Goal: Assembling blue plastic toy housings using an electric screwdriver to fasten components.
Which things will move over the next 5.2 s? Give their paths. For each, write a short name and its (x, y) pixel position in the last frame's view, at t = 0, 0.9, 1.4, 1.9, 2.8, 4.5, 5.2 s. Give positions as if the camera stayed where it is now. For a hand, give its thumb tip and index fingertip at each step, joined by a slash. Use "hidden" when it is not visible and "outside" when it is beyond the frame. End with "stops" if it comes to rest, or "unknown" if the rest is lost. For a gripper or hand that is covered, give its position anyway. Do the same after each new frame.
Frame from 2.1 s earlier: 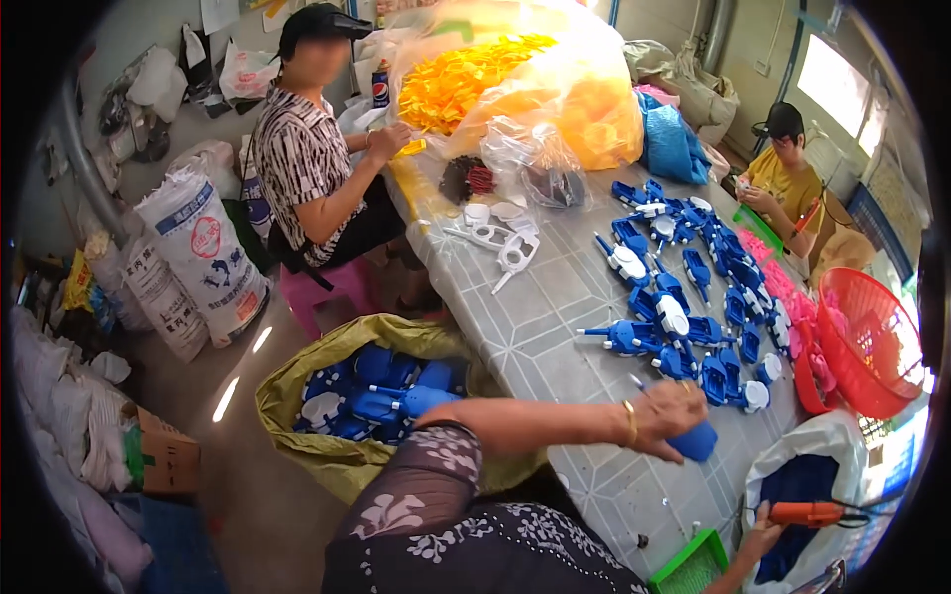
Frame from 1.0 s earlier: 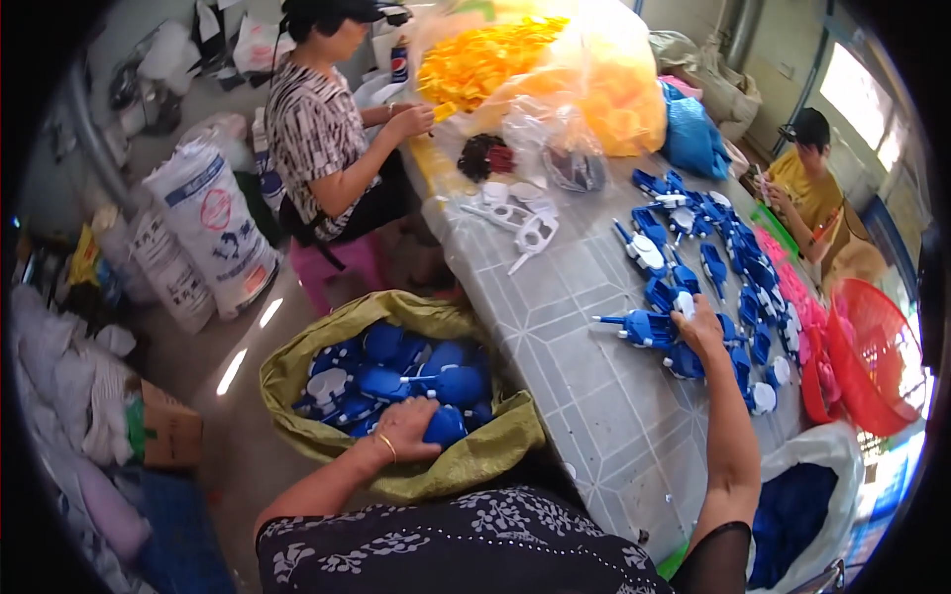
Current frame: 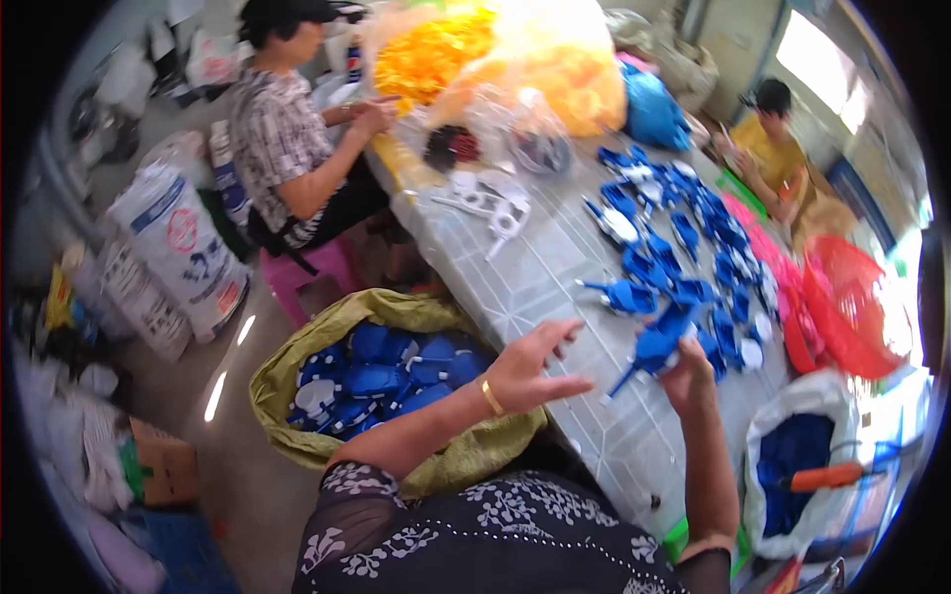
orange electric screwdriver: (826, 477) (826, 477) (826, 477) (826, 477) (826, 477) (822, 490) (799, 509)
blue toy housing: (661, 339) (676, 444) (691, 449) stops
blue plastic battery cover: hidden hidden (776, 446) (730, 422) (689, 454) (679, 453) (677, 454)
left hand: (585, 391)/(578, 326) (641, 458)/(671, 423) (660, 465)/(689, 425) (726, 432)/(725, 428) (661, 465)/(687, 427) (659, 465)/(687, 435) (656, 463)/(688, 435)
right hand: (683, 341)/(663, 315) (758, 443)/(775, 433) (781, 448)/(788, 440) (739, 432)/(750, 417) (682, 475)/(703, 446) (794, 485)/(803, 474) (770, 496)/(773, 499)

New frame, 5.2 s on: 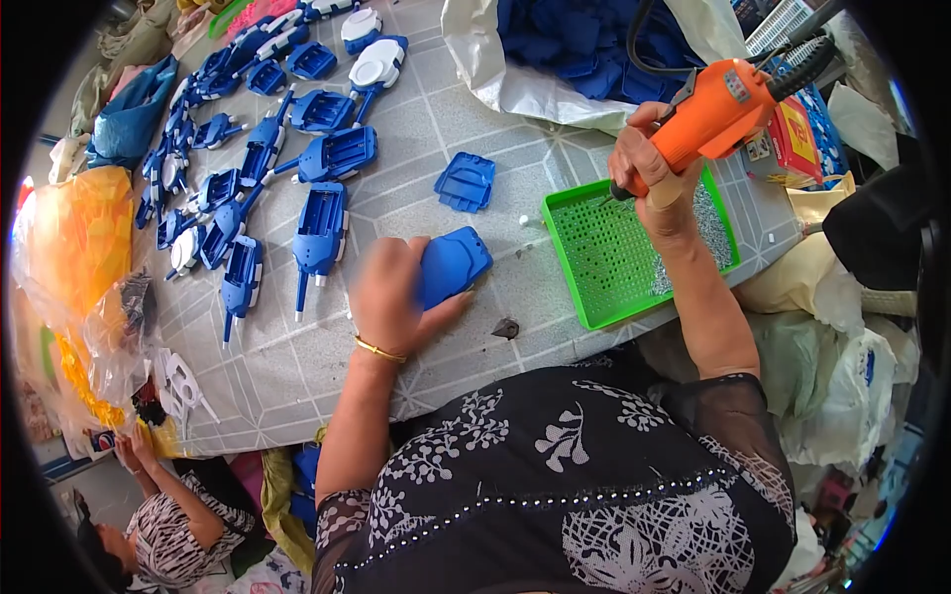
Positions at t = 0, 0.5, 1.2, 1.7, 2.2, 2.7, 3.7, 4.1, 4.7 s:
orange electric screwdriver: (698, 123) (681, 120) (689, 94) (503, 124) (511, 137) (491, 132) (736, 89) stops
blue toy housing: (443, 269) (441, 270) (438, 271) (436, 272) (436, 273) (435, 272) (341, 507) hidden hidden
blue toy housing: (336, 153) (336, 153) (336, 153) (336, 153) (336, 153) (336, 153) (336, 153) (380, 155) (432, 295)
right hand: (619, 134)/(630, 120) (605, 137)/(616, 124) (613, 100)/(616, 100) (457, 152)/(488, 163) (453, 170)/(487, 177) (435, 194)/(473, 186) (390, 161)/(386, 136) (419, 174)/(416, 157) (479, 171)/(468, 131)

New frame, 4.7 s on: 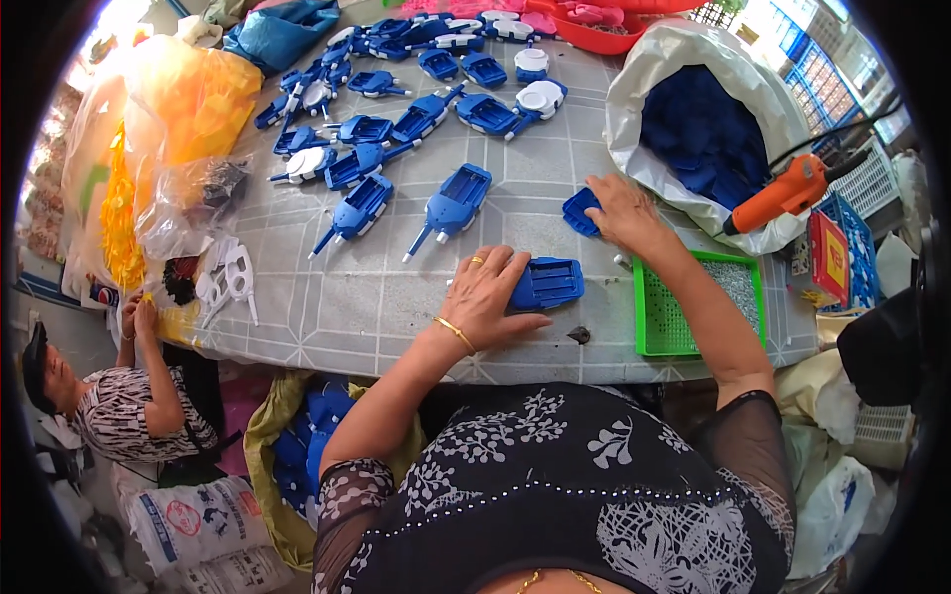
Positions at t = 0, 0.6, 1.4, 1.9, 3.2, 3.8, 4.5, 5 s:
orange electric screwdriver: (779, 195) (779, 195) (779, 195) (779, 195) (779, 195) (779, 195) (779, 195) (813, 189)
blue plastic battery cover: (582, 212) (527, 228) (562, 275) (559, 278) (549, 282) stops
left hand: (538, 315)/(524, 257) (516, 213)/(518, 193) (537, 324)/(518, 254) (540, 317)/(526, 259) (540, 317)/(531, 259) (538, 310)/(527, 257) stops
right hand: (588, 214)/(590, 181) (565, 250)/(558, 218) (587, 300)/(577, 261) (587, 302)/(566, 268) (580, 303)/(550, 268) outside (769, 481)/(754, 470) (775, 181)/(784, 169)

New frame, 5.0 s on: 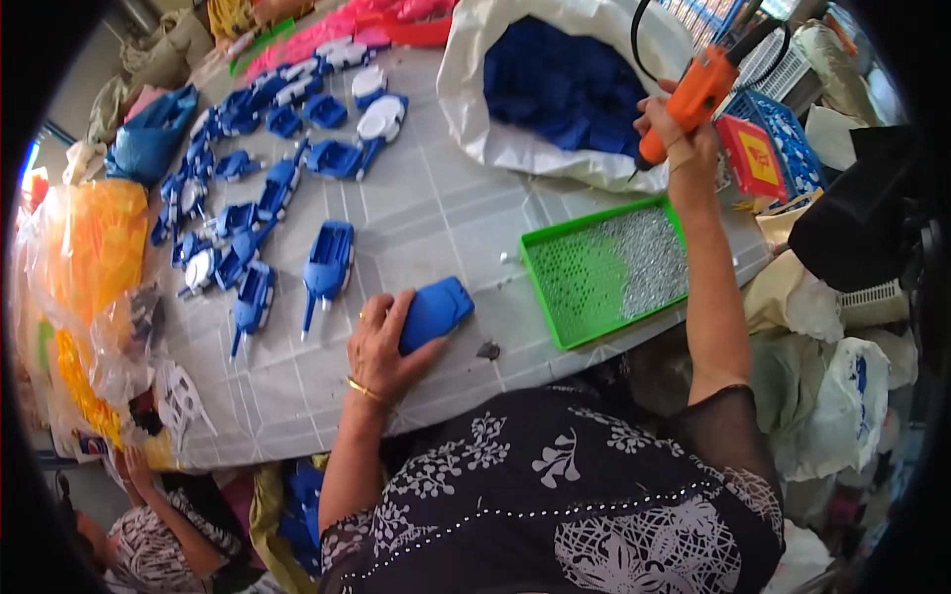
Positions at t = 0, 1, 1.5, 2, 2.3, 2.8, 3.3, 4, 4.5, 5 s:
orange electric screwdriver: (688, 104) (615, 179) (619, 186) (628, 172) (531, 190) (487, 197) (488, 199) (501, 202) (513, 208) (552, 177)
left hand: (437, 342)/(412, 293) (437, 346)/(411, 295) (439, 349)/(410, 296) (453, 345)/(416, 284) (451, 335)/(422, 285) (455, 333)/(425, 287) (455, 335)/(424, 287) (454, 334)/(427, 285) (461, 338)/(426, 288) (462, 332)/(426, 286)
right hand: (648, 109)/(658, 89) (569, 188)/(586, 194) (574, 195)/(592, 205) (590, 177)/(609, 181) (521, 194)/(537, 181) (472, 209)/(495, 198) (462, 219)/(482, 198) (457, 241)/(483, 220) (454, 257)/(480, 237) (495, 195)/(515, 200)

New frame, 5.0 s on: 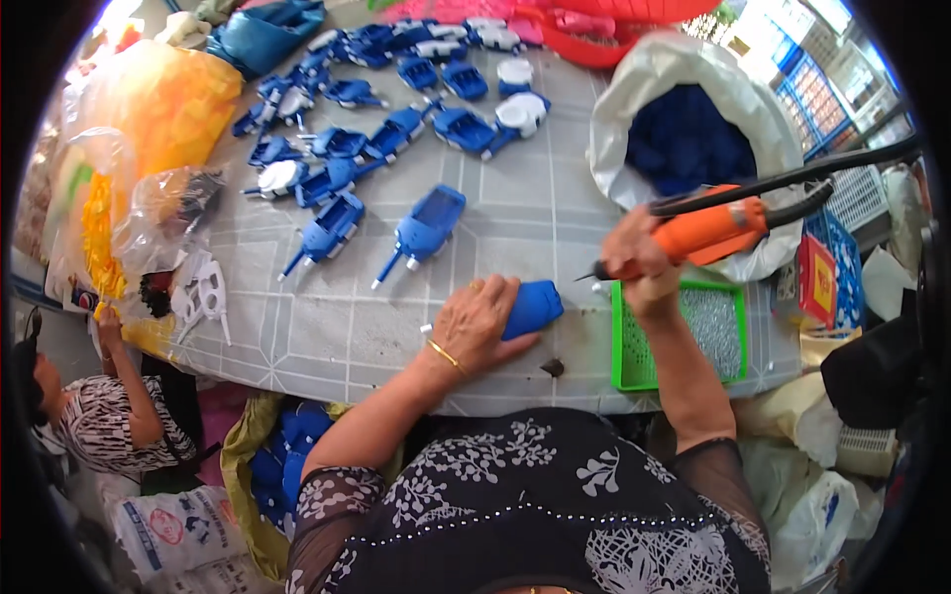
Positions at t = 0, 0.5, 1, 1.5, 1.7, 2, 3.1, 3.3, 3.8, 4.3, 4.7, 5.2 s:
orange electric screwdriver: (691, 236) (783, 228) stops
blue toy housing: (523, 309) (515, 307) (521, 314) (516, 310) (512, 312) (505, 288) (397, 352) (301, 433) hidden hidden hidden hidden
blue toy housing: (520, 114) (520, 114) (538, 133) (541, 197) (538, 213) (531, 209) (527, 246) (524, 248) (507, 303) (514, 304) stops
blue plastic battery cover: (538, 304) (531, 301) (536, 309) (533, 307) (529, 307) (523, 283) (417, 344) (309, 426) hidden hidden hidden hidden
left hand: (532, 338)/(517, 283) (530, 332)/(512, 280) (530, 342)/(515, 286) (529, 339)/(515, 283) (525, 340)/(507, 282) (520, 319)/(491, 253) (415, 387)/(379, 317) (327, 453)/(290, 414) (418, 387)/(380, 319) (513, 335)/(500, 276) (511, 337)/(497, 276) (523, 320)/(503, 270)
right hand: (635, 230)/(644, 241) (582, 182)/(582, 174) (549, 159)/(540, 123) (540, 231)/(556, 188) (538, 248)/(546, 198) (540, 242)/(536, 180) (543, 229)/(527, 243) (539, 245)/(530, 242) (510, 293)/(509, 274) (646, 166)/(647, 151) (666, 174)/(661, 157) (520, 262)/(502, 255)

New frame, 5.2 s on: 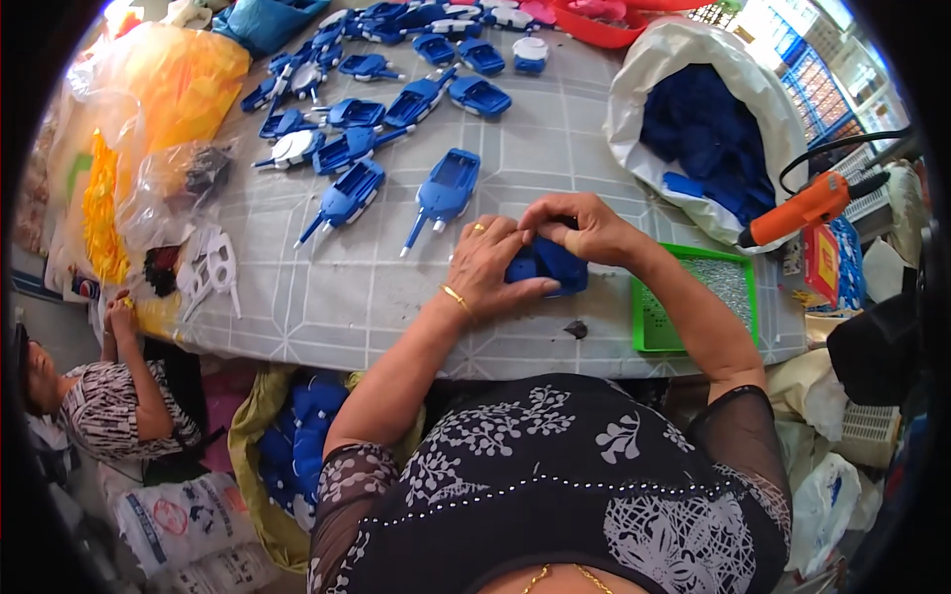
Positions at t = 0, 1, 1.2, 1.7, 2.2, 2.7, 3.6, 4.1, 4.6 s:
left hand: (548, 285)/(528, 236) (545, 309)/(538, 240) (545, 305)/(534, 242) (544, 305)/(533, 242) (543, 305)/(534, 247) (546, 309)/(534, 246) stops
right hand: (545, 228)/(528, 221) (574, 277)/(566, 239) (574, 293)/(565, 246) (579, 294)/(563, 255) (585, 293)/(564, 259) (585, 296)/(564, 261) (585, 297)/(562, 264) (587, 297)/(566, 262) (580, 299)/(558, 264)

